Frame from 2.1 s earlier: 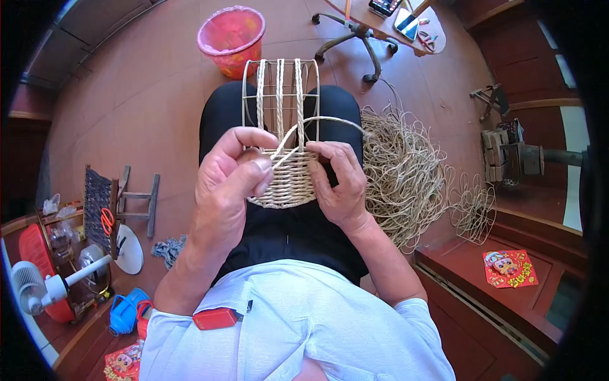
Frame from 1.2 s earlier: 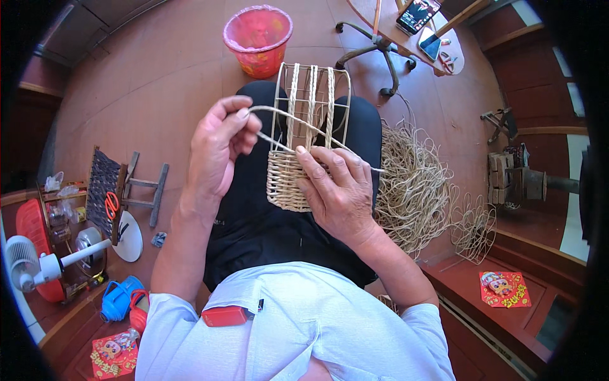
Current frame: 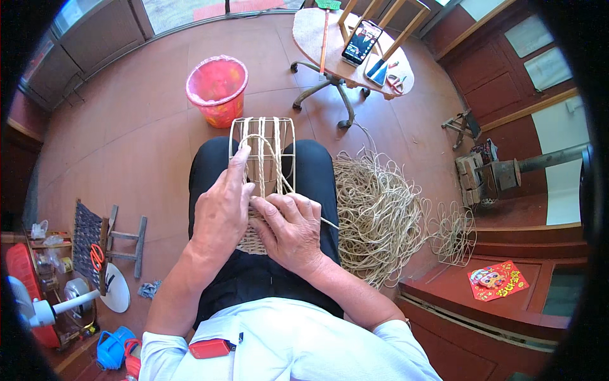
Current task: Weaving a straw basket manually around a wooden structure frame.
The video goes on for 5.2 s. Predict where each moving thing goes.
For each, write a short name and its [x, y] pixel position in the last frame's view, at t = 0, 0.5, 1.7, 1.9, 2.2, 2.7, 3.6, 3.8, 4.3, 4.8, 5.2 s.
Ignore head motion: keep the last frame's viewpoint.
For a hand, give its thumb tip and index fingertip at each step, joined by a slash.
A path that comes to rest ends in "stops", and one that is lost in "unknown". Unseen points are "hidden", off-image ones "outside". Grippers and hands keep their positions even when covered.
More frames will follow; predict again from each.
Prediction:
short straw strand: [269, 145] [258, 160] [162, 196] [182, 179] [202, 184] [206, 182] [212, 167] [210, 174] [256, 195] [211, 161] [229, 147]
left hand: [245, 184]/[244, 146] [214, 189]/[220, 174] [134, 176]/[136, 171] [155, 180]/[153, 176] [221, 201]/[226, 193] [220, 208]/[221, 192] [229, 190]/[231, 172] [227, 195]/[227, 177] [227, 187]/[231, 193] [232, 188]/[235, 192] [235, 186]/[244, 191]
right hand: [255, 220]/[257, 199] [258, 216]/[258, 198] [231, 202]/[244, 207] [232, 201]/[244, 207] [230, 200]/[242, 205] [231, 199]/[243, 204] [249, 194]/[248, 191] [246, 199]/[248, 196] [391, 227]/[357, 246] [258, 187]/[252, 182] [254, 184]/[249, 176]

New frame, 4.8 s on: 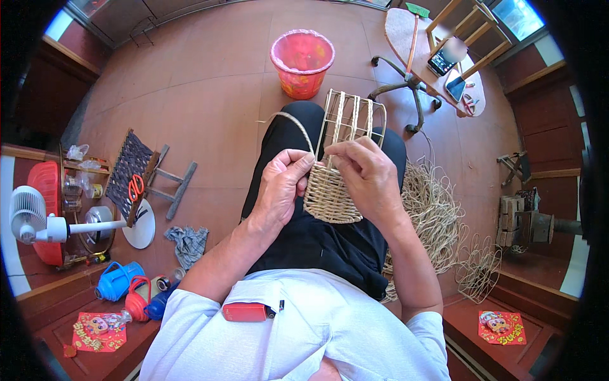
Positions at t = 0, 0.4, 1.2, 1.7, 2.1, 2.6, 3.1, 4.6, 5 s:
short straw strand: [296, 122] [317, 115] [315, 134] [366, 154] [376, 167] [378, 122] [334, 120] [353, 156] [407, 208]
left hand: [308, 154]/[309, 159] [312, 152]/[318, 160] [294, 160]/[297, 170] [315, 177]/[316, 169] [327, 173]/[329, 168] [333, 174]/[330, 171] [332, 178]/[331, 174] [350, 195]/[362, 184] [370, 197]/[373, 191]
right hand: [337, 159]/[333, 152] [334, 155]/[329, 147] [319, 191]/[320, 187] [374, 202]/[379, 202] [424, 166]/[429, 164] [376, 146]/[379, 136] [351, 163]/[355, 119] [388, 183]/[387, 169] [444, 207]/[448, 201]

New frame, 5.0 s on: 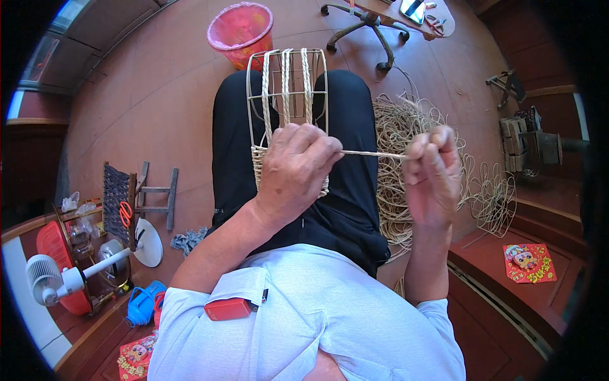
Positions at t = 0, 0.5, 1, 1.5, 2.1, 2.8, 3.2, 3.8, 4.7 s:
short straw strand: [379, 154] [358, 114] [329, 81] [350, 104] [245, 125] [341, 87] [287, 116] [304, 116] [245, 117]
left hand: [335, 152]/[334, 145] [314, 137]/[307, 134] [298, 130]/[299, 120] [321, 142]/[323, 132] [304, 139]/[300, 136] [313, 130]/[315, 86] [272, 149]/[265, 127] [276, 117]/[275, 110] [245, 137]/[235, 122]
right hand: [424, 143]/[428, 135] [326, 142]/[326, 118] [320, 140]/[318, 116] [361, 130]/[371, 120] [326, 152]/[323, 137] [324, 153]/[320, 140] [314, 154]/[310, 137] [292, 165]/[283, 141] [272, 151]/[270, 142]

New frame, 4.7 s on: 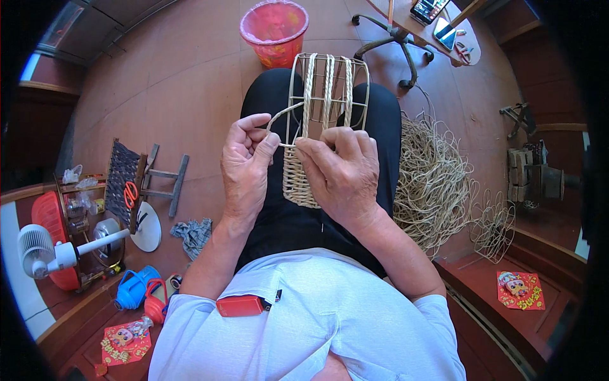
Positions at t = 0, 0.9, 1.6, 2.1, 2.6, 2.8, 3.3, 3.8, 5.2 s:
short straw strand: [279, 114] [261, 127] [301, 131] [298, 142] [326, 152] [333, 143] [329, 123] hidden [352, 147]
left hand: [277, 135]/[267, 117] [268, 127]/[266, 123] [284, 139]/[291, 134] [285, 139]/[290, 118] [302, 148]/[304, 143] [309, 148]/[310, 143] [315, 146]/[316, 140] [310, 150]/[317, 142] [338, 151]/[343, 145]
right hand: [304, 153]/[304, 144] [291, 148]/[301, 152] [312, 146]/[313, 140] [313, 143]/[305, 133] [350, 161]/[349, 155] [355, 144]/[356, 139] [333, 135]/[330, 106] [344, 138]/[329, 84] [360, 156]/[368, 139]

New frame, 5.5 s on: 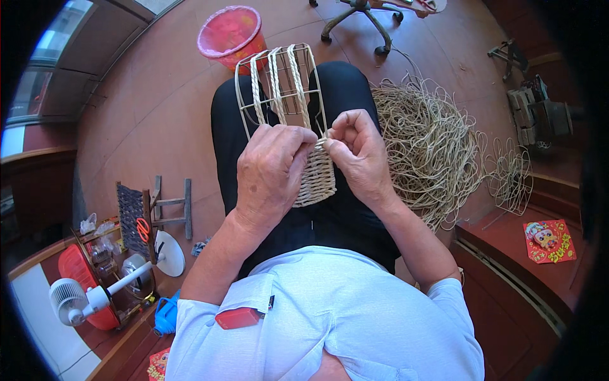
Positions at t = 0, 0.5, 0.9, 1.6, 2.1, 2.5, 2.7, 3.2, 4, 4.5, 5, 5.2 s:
partly woven basket frame: [287, 127] [285, 123] [283, 122] [284, 122] [283, 124] [281, 123] [282, 122] [285, 125] [292, 121] [289, 124] [274, 123] [267, 129]
left hand: [308, 146]/[309, 141] [299, 169]/[316, 142] [293, 168]/[314, 145] [293, 173]/[314, 144] [290, 176]/[317, 146] [296, 175]/[319, 141] [303, 167]/[313, 138] [292, 151]/[299, 136] [266, 134]/[261, 158] [254, 147]/[259, 153] [210, 92]/[218, 114] [204, 98]/[202, 121]
right hand: [324, 142]/[333, 127] [323, 140]/[333, 132] [322, 140]/[332, 133] [323, 140]/[333, 132] [324, 142]/[333, 135] [324, 142]/[332, 137] [325, 141]/[330, 133] [328, 139]/[332, 136] [312, 142]/[314, 122] [328, 143]/[333, 119] [403, 170]/[402, 175] [411, 176]/[410, 178]

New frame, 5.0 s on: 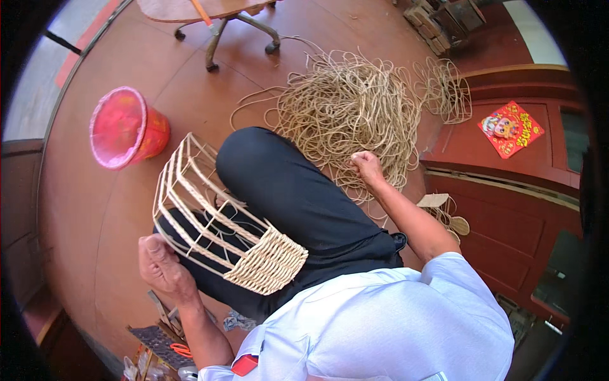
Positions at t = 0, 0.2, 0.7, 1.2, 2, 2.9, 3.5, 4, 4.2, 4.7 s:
partly woven basket frame: [224, 219] [221, 224] [218, 224] [220, 218] [219, 222] [227, 262] stops
long straw strand: hidden hidden hidden [368, 90] [396, 83] [386, 158] [384, 160] [339, 178] [331, 174] [332, 172]
left hand: [151, 240]/[171, 248] [148, 244]/[162, 262] [145, 245]/[162, 264] [138, 239]/[158, 254] [140, 233]/[156, 243] [370, 221]/[361, 227] [302, 271]/[302, 279] [159, 368]/[170, 344] [130, 362]/[143, 343] [117, 352]/[133, 338]
right hand: [351, 152]/[352, 157] [359, 150]/[359, 151] [364, 101]/[366, 97] [363, 89]/[363, 81] [404, 45]/[395, 47] [411, 75]/[407, 76] [459, 87]/[463, 92] [466, 93]/[469, 97] [465, 92]/[468, 95] [491, 88]/[485, 89]

